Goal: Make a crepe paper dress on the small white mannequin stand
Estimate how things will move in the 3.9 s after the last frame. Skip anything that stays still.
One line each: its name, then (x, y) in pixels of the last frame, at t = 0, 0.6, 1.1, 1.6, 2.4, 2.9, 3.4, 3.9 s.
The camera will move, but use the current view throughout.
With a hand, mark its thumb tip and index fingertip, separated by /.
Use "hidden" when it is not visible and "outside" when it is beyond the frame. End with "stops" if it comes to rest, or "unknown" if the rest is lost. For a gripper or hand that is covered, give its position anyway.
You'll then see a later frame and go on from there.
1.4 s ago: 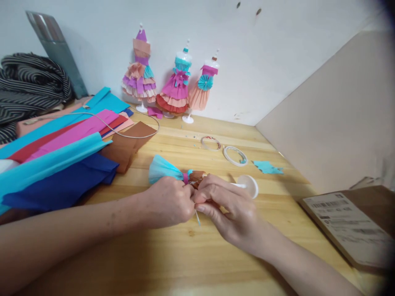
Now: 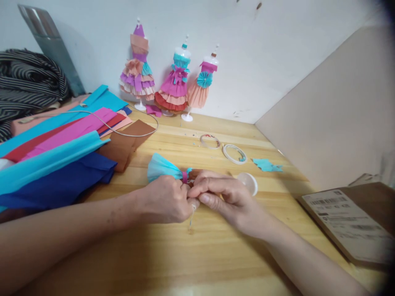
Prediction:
thin white tape backing strip: (192, 215) (184, 180) (190, 187) (190, 187) (187, 171) (187, 179) (186, 191) (185, 182)
left hand: (191, 196)/(186, 200) (189, 176)/(187, 178) (185, 182)/(186, 181) (187, 185)/(186, 185) (190, 179)/(191, 178) (188, 177)/(194, 173) (191, 178)/(191, 180) (194, 181)/(195, 179)
right hand: (199, 195)/(189, 201) (218, 178)/(215, 180) (212, 178)/(211, 183) (207, 174)/(202, 179) (203, 168)/(200, 172) (201, 170)/(203, 175) (200, 175)/(196, 179) (200, 179)/(194, 177)

